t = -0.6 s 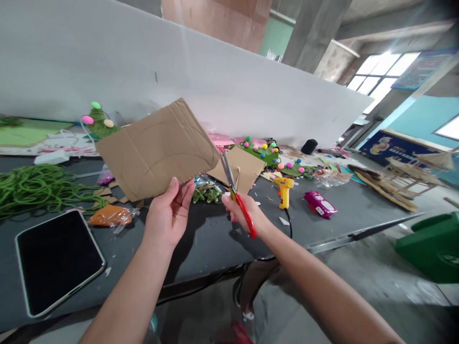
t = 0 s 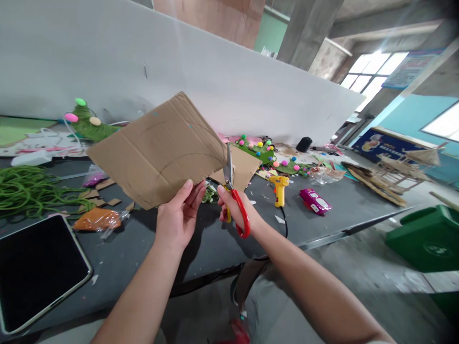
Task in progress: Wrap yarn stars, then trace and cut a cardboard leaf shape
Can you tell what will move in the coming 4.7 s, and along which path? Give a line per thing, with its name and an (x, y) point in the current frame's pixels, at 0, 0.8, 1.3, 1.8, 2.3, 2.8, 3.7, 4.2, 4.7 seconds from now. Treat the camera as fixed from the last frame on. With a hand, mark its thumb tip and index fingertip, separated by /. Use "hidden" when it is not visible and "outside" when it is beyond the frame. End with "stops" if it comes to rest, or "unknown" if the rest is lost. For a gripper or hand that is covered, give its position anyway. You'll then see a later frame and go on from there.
brown cardboard sheet with traced outline: (159, 153) (142, 159) (147, 162) (139, 160) (147, 157) (154, 158) (159, 163) (165, 163) (171, 164)
scissors with red and yellow handles: (232, 193) (227, 194) (229, 192) (235, 190) (235, 194) (236, 193) (237, 194) (242, 194) (243, 194)
left hand: (193, 183)/(192, 180) (188, 180)/(187, 182) (193, 182)/(191, 180) (182, 182)/(178, 180) (183, 181)/(180, 179) (193, 186)/(188, 182) (193, 189)/(192, 188) (195, 192)/(191, 188) (198, 194)/(192, 184)
right hand: (219, 186)/(220, 207) (214, 190)/(217, 211) (217, 185)/(221, 212) (221, 186)/(226, 203) (222, 192)/(225, 208) (224, 187)/(225, 206) (223, 194)/(233, 210) (228, 193)/(244, 211) (230, 190)/(244, 209)

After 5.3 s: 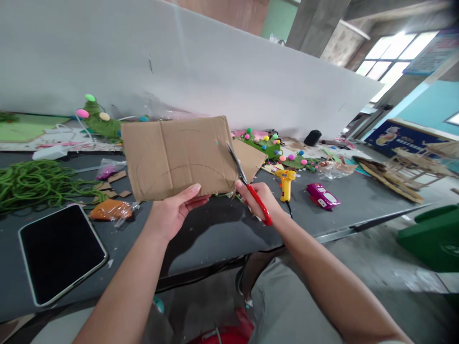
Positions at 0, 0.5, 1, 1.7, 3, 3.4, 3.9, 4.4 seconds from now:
brown cardboard sheet with traced outline: (179, 158) (171, 153) (172, 155) (176, 156) (181, 158) stops
scissors with red and yellow handles: (248, 187) (233, 190) (236, 189) (237, 188) (239, 185) (239, 185) (237, 182) (237, 180)
left hand: (201, 187)/(197, 179) (192, 171)/(186, 170) (194, 177)/(185, 174) (198, 177)/(188, 173) (200, 181)/(190, 174) stops
right hand: (235, 183)/(250, 202) (220, 189)/(229, 210) (224, 188)/(234, 207) (225, 185)/(235, 206) (227, 183)/(238, 204) (228, 181)/(235, 203) (223, 180)/(237, 202) (224, 176)/(237, 199)

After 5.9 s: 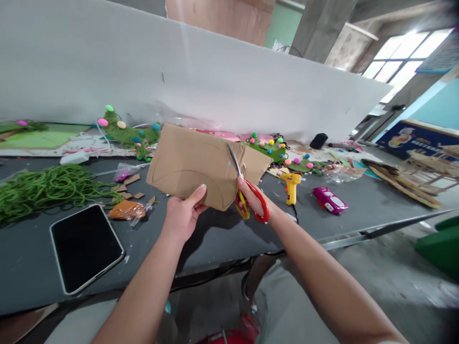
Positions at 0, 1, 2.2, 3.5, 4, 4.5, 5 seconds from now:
brown cardboard sheet with traced outline: (195, 166) (195, 167) (179, 165) (189, 164) (189, 158) stops
scissors with red and yellow handles: hidden (243, 184) (259, 186) (248, 188) (245, 191) (243, 191) (240, 190)
left hand: (209, 187)/(202, 182) (207, 186)/(201, 182) (190, 180)/(184, 179) (197, 177)/(184, 172) stops

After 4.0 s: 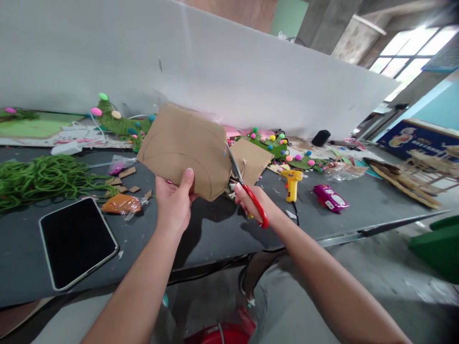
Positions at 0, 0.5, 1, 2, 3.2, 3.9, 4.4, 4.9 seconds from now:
brown cardboard sheet with traced outline: (186, 151) (186, 151) (184, 152) (191, 152) (193, 155) (196, 158) (199, 161) (200, 160)
left hand: (197, 169)/(180, 166) (199, 171)/(181, 168) (197, 170)/(180, 165) (203, 173)/(189, 162) (203, 177)/(191, 165) (204, 179)/(191, 169) (208, 181)/(195, 168) (209, 182)/(198, 167)
right hand: (235, 186)/(239, 204) (231, 181)/(241, 204) (229, 183)/(242, 204) (236, 184)/(242, 204) (237, 183)/(250, 202) stops

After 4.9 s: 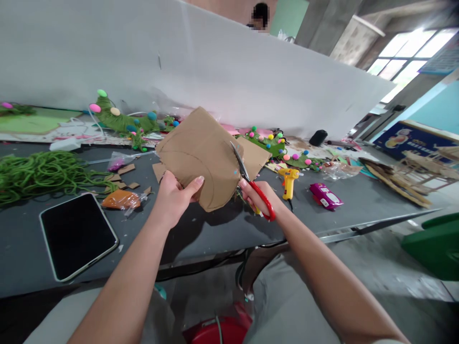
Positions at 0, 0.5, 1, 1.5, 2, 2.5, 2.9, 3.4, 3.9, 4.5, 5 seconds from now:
brown cardboard sheet with traced outline: (199, 158) (201, 159) (204, 163) (204, 162) (203, 162) (199, 162) (185, 151) (187, 153) (203, 159) (205, 160) (207, 162)
left hand: (207, 179)/(196, 164) (207, 179)/(196, 165) (208, 181)/(198, 166) (208, 181)/(197, 166) (207, 179)/(196, 166) (192, 170)/(182, 162) (175, 162)/(160, 154) (179, 164)/(163, 158) (192, 169)/(180, 160) (192, 170)/(180, 162) (196, 171)/(184, 158)
right hand: (238, 180)/(246, 200) (237, 181)/(251, 199) (239, 179)/(250, 200) (241, 178)/(246, 201) (237, 181)/(252, 199) (245, 180)/(247, 205) (249, 187)/(243, 210) (237, 185)/(242, 207) (241, 177)/(241, 202) (236, 182)/(248, 201) (240, 180)/(247, 201)

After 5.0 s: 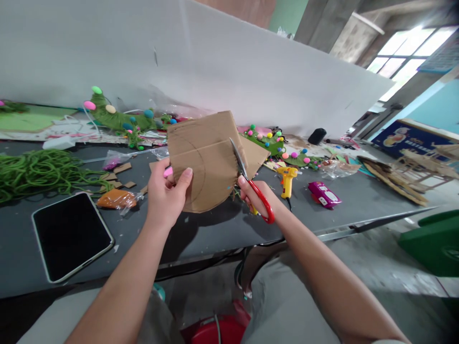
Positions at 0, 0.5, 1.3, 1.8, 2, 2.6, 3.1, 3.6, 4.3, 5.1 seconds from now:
brown cardboard sheet with traced outline: (204, 161) (207, 162) (208, 163) (210, 163) (209, 164) (193, 156) (206, 161) (206, 166) (196, 161) (200, 170)
scissors with red and yellow handles: (248, 183) (250, 181) (252, 180) (252, 180) (251, 180) (246, 190) (250, 184) (252, 185) (263, 192) (267, 193)
left hand: (193, 170)/(181, 157) (194, 170)/(183, 157) (197, 172)/(187, 157) (196, 172)/(188, 159) (195, 171)/(187, 159) (179, 162)/(167, 150) (188, 166)/(182, 150) (187, 166)/(181, 155) (174, 161)/(167, 146) (181, 166)/(177, 153)
right hand: (238, 178)/(245, 200) (239, 179)/(246, 199) (242, 178)/(248, 198) (238, 180)/(254, 198) (239, 179)/(253, 199) (239, 187)/(242, 209) (246, 177)/(242, 202) (255, 169)/(247, 207) (267, 176)/(263, 214) (262, 179)/(268, 215)

